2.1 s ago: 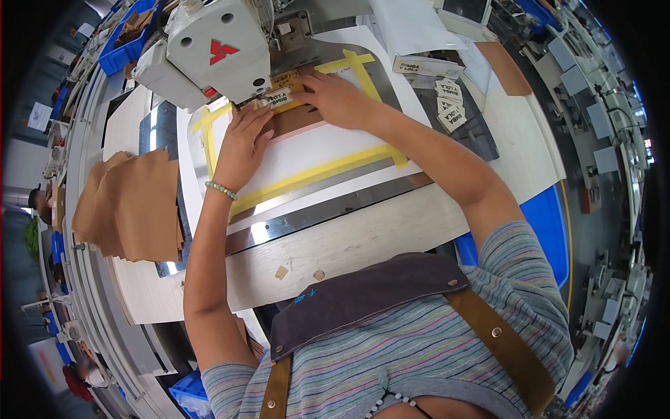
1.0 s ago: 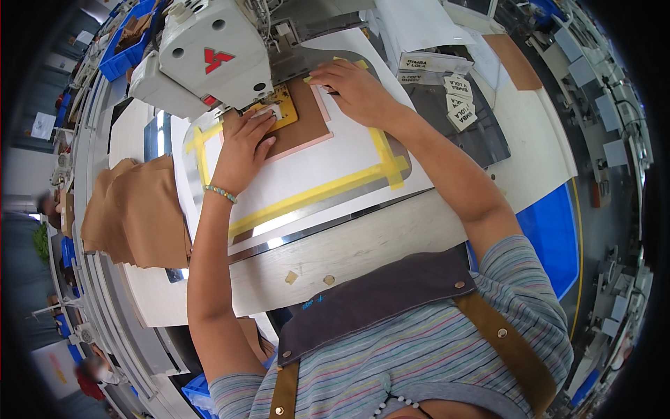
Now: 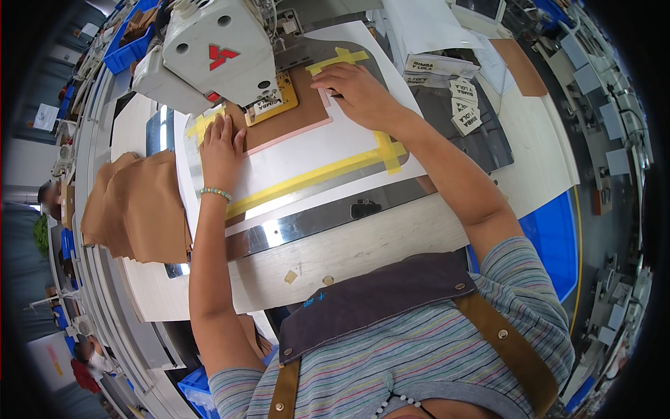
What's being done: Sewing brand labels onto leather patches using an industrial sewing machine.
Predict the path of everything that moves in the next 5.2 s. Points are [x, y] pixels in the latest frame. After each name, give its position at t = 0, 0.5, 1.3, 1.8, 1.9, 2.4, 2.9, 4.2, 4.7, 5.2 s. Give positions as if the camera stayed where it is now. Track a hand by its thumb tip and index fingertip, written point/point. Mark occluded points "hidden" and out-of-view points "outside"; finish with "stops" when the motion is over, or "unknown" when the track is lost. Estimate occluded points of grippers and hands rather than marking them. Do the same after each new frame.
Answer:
brown leather patch with label: [281, 112] [294, 116] [288, 136] [291, 129] [292, 134] [237, 190] [149, 259] hidden hidden hidden
brown leather patch: [150, 206] [150, 206] [150, 206] [150, 206] [150, 206] [150, 206] [150, 206] [149, 220] [169, 197] [218, 162]
black thread snips: [336, 95] [331, 101] [324, 108] [327, 147] [317, 178] [326, 144] [335, 111] [346, 123] [336, 129] [305, 173]
left hand: [239, 131]/[226, 116] [261, 131]/[248, 119] [266, 145]/[270, 136] [271, 133]/[278, 134] [266, 144]/[269, 148] [224, 215]/[222, 213] [153, 282]/[146, 282] [196, 224]/[191, 213] [179, 176]/[180, 174] [244, 201]/[235, 187]
right hand: [333, 95]/[316, 87] [330, 99]/[312, 97] [320, 129]/[318, 99] [331, 140]/[324, 137] [324, 169]/[317, 166] [277, 139]/[276, 130] [324, 123]/[318, 107] [336, 134]/[330, 120] [320, 151]/[316, 128] [309, 157]/[299, 156]

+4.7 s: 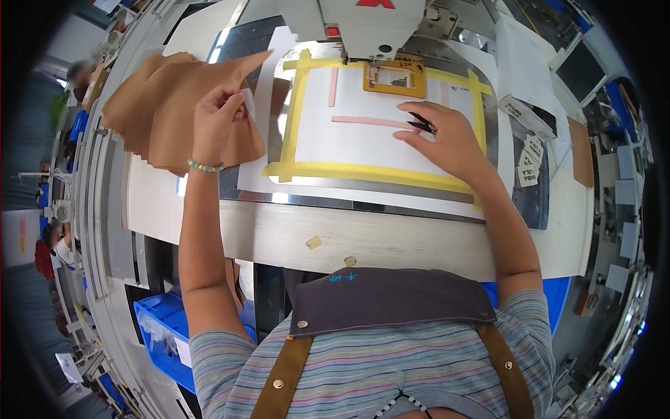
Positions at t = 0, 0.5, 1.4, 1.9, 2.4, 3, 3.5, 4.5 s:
brown leather patch: [225, 108] [305, 95] [390, 90] [395, 91] [394, 91] [392, 92] [393, 91] [400, 99]
black thread snips: [422, 124] [370, 149] [428, 139] [437, 161] [437, 165] [440, 154] [444, 157] [462, 140]
left hand: [237, 95]/[239, 93] [297, 148]/[295, 130] [333, 118]/[347, 106] [331, 138]/[341, 112] [326, 138]/[340, 114] [326, 137]/[339, 109] [326, 140]/[340, 115] [320, 135]/[333, 106]
right hand: [400, 136]/[402, 113] [380, 136]/[372, 130] [441, 135]/[434, 127] [443, 151]/[432, 127] [441, 154]/[428, 130] [448, 146]/[430, 115] [449, 149]/[435, 123] [468, 135]/[457, 111]

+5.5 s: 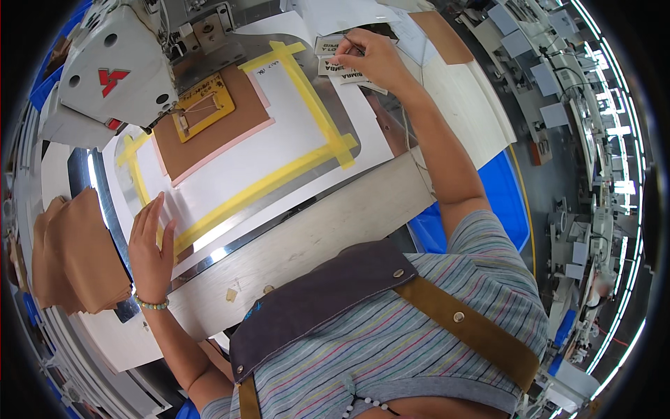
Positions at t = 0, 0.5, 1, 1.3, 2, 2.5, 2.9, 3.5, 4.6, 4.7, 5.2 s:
white brand label: [343, 63] [245, 103] [206, 111] [203, 110] [201, 112] [203, 113] [204, 107] [200, 110] [199, 115] [198, 114] [194, 105]
black thread snips: [354, 45] [269, 57] [198, 82] [199, 82] [195, 84] [195, 87] [232, 104] [237, 111] [225, 119] [225, 119] [218, 107]
left hand: [168, 223]/[160, 195] [185, 203]/[180, 174] [197, 157]/[191, 127] [196, 151]/[192, 126] [189, 145]/[187, 128] [195, 145]/[191, 123] [194, 144]/[194, 121] [191, 144]/[189, 120] [171, 183]/[169, 162] stops
right hand: [333, 60]/[341, 55] [240, 90]/[241, 86] [200, 107]/[205, 98] [197, 105]/[204, 95] [195, 109]/[202, 98] [196, 105]/[200, 99] [241, 95]/[215, 103] [244, 102]/[216, 108] [232, 109]/[201, 120] [232, 109]/[201, 120] [226, 101]/[198, 109]

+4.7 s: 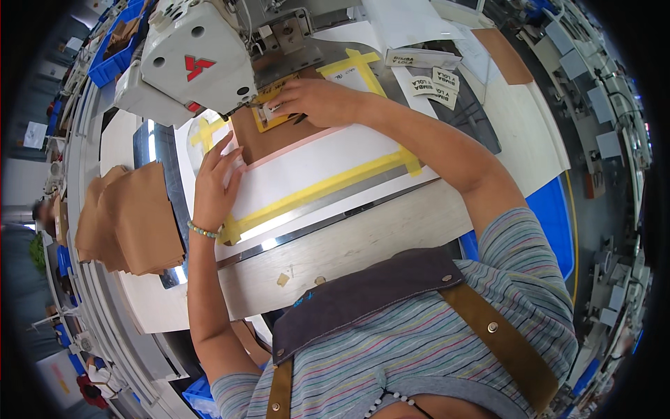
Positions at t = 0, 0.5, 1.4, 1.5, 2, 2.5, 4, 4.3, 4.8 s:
brown leather patch: [281, 124] [279, 115] [284, 109] [279, 115] [281, 124] [280, 124] [283, 118] [282, 120] [269, 137]
white brand label: [272, 109] [268, 100] [271, 96] [263, 105] [258, 113] [257, 115] [276, 108] [272, 108] [270, 122]
black thread snips: [298, 117] [292, 106] [307, 103] [295, 114] [302, 90] [308, 83] hidden [298, 100] [309, 107]
left hand: [240, 169]/[240, 150] [240, 166]/[241, 148] [261, 141]/[258, 120] [261, 142]/[258, 120] [260, 139]/[259, 119] [257, 140]/[258, 120] [248, 135]/[239, 126] [242, 137]/[232, 131] [248, 151]/[253, 141]
right hand: [305, 109]/[275, 115] [300, 100]/[272, 104] [311, 97]/[284, 97] [302, 106]/[278, 106] [298, 92]/[282, 89] [307, 84]/[298, 73] [297, 106]/[278, 104] [302, 102]/[281, 99] [302, 130]/[295, 103]

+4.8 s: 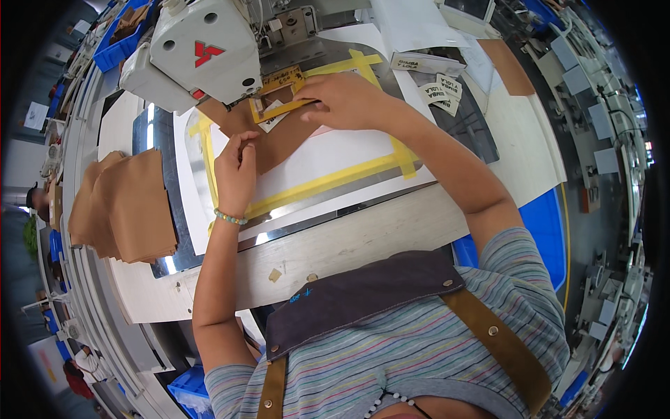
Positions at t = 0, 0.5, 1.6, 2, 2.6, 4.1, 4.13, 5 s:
brown leather patch: [270, 131] [279, 130] [147, 301] [222, 333] [220, 334] hidden hidden hidden
brown leather patch: [138, 204] [138, 204] [138, 204] [138, 204] [138, 204] [140, 201] [140, 201] [158, 192]
white brand label: [272, 116] [281, 137] [145, 313] [228, 338] [223, 340] hidden hidden hidden
black thread snips: [312, 104] [306, 164] [445, 46] [443, 50] hidden [434, 71] [434, 72] [315, 159]
left hand: [248, 143]/[253, 134] [252, 140]/[254, 145] [150, 336]/[136, 338] [237, 349]/[229, 350] [157, 335]/[153, 337] [173, 189]/[173, 189] [172, 189]/[172, 188] [171, 162]/[159, 154]
right hand: [303, 126]/[298, 99] [308, 155]/[305, 152] [429, 46]/[423, 36] [448, 58]/[441, 47] [541, 27]/[542, 16] [419, 70]/[421, 66] [418, 71]/[420, 67] [312, 162]/[304, 156]

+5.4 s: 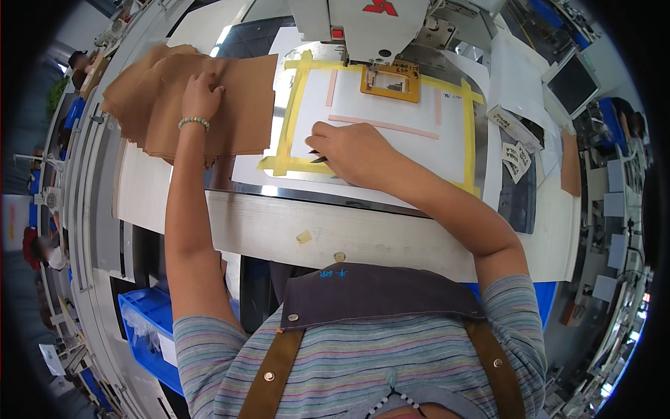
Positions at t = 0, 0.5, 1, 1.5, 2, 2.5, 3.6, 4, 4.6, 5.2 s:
brown leather patch: [223, 107] [219, 107] [257, 106] [274, 102] [303, 101] [313, 89] [380, 94] stops
black thread snips: [318, 157] [319, 132] [316, 143] [331, 129] [360, 138] [364, 128] [435, 165] [434, 170] [436, 170] [513, 158]
left hand: [219, 87]/[212, 75] [261, 150]/[262, 139] [304, 144]/[307, 137] [255, 138]/[241, 115] [257, 137]/[247, 114] [275, 145]/[284, 127] [322, 135]/[337, 110] [318, 134]/[334, 112] [312, 138]/[328, 115] [307, 134]/[323, 114]
right hand: [327, 153]/[315, 144] [320, 135]/[314, 127] [314, 144]/[303, 127] [345, 123]/[331, 117] [374, 132]/[369, 131] [374, 120]/[371, 117] [434, 157]/[424, 129] [433, 160]/[423, 135] [438, 162]/[426, 138] [514, 161]/[513, 147]

